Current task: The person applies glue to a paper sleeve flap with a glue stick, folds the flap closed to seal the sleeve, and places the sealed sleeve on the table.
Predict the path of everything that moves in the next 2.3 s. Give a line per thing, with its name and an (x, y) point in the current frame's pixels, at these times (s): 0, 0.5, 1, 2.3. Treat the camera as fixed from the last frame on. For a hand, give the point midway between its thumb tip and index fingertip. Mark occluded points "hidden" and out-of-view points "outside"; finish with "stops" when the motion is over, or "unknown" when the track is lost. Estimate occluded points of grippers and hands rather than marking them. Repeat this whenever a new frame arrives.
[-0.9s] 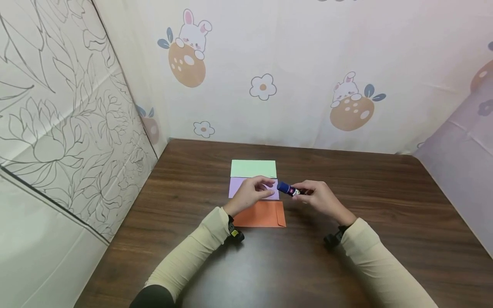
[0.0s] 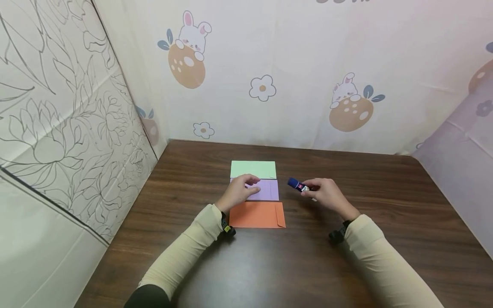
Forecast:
blue-capped glue stick: (300, 187) (306, 187) (310, 192) (312, 187)
right hand: (310, 191) (317, 190) (321, 194) (319, 189)

